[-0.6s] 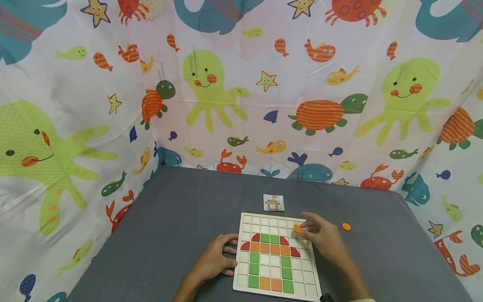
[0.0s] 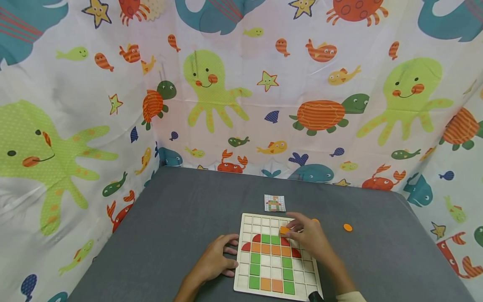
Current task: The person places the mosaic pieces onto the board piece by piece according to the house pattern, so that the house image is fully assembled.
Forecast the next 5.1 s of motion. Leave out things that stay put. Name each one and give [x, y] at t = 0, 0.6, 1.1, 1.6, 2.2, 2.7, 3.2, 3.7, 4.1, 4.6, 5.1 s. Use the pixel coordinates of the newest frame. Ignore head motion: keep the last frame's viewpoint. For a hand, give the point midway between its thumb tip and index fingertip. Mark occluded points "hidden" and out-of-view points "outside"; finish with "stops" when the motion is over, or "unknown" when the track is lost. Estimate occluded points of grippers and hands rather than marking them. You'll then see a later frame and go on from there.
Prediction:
orange round mosaic tile: [316, 221] [316, 221] [316, 221] [316, 221] [316, 221] [316, 221] [315, 223] [316, 225] [314, 224] [304, 220] [287, 222]
right hand: [288, 222] [280, 223] [279, 224] [281, 222] [300, 216] [312, 217] [315, 219] [316, 220] [316, 217] [306, 212] [290, 213]

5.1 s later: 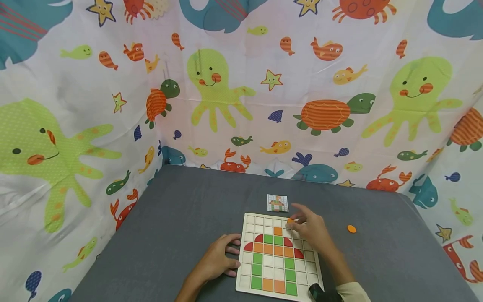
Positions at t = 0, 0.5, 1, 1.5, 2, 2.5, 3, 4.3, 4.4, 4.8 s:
orange round mosaic tile: [291, 222] [281, 223] stops
right hand: [293, 213] [283, 215] [280, 215] [282, 214] [290, 213] [308, 212] [330, 212] [353, 225] stops

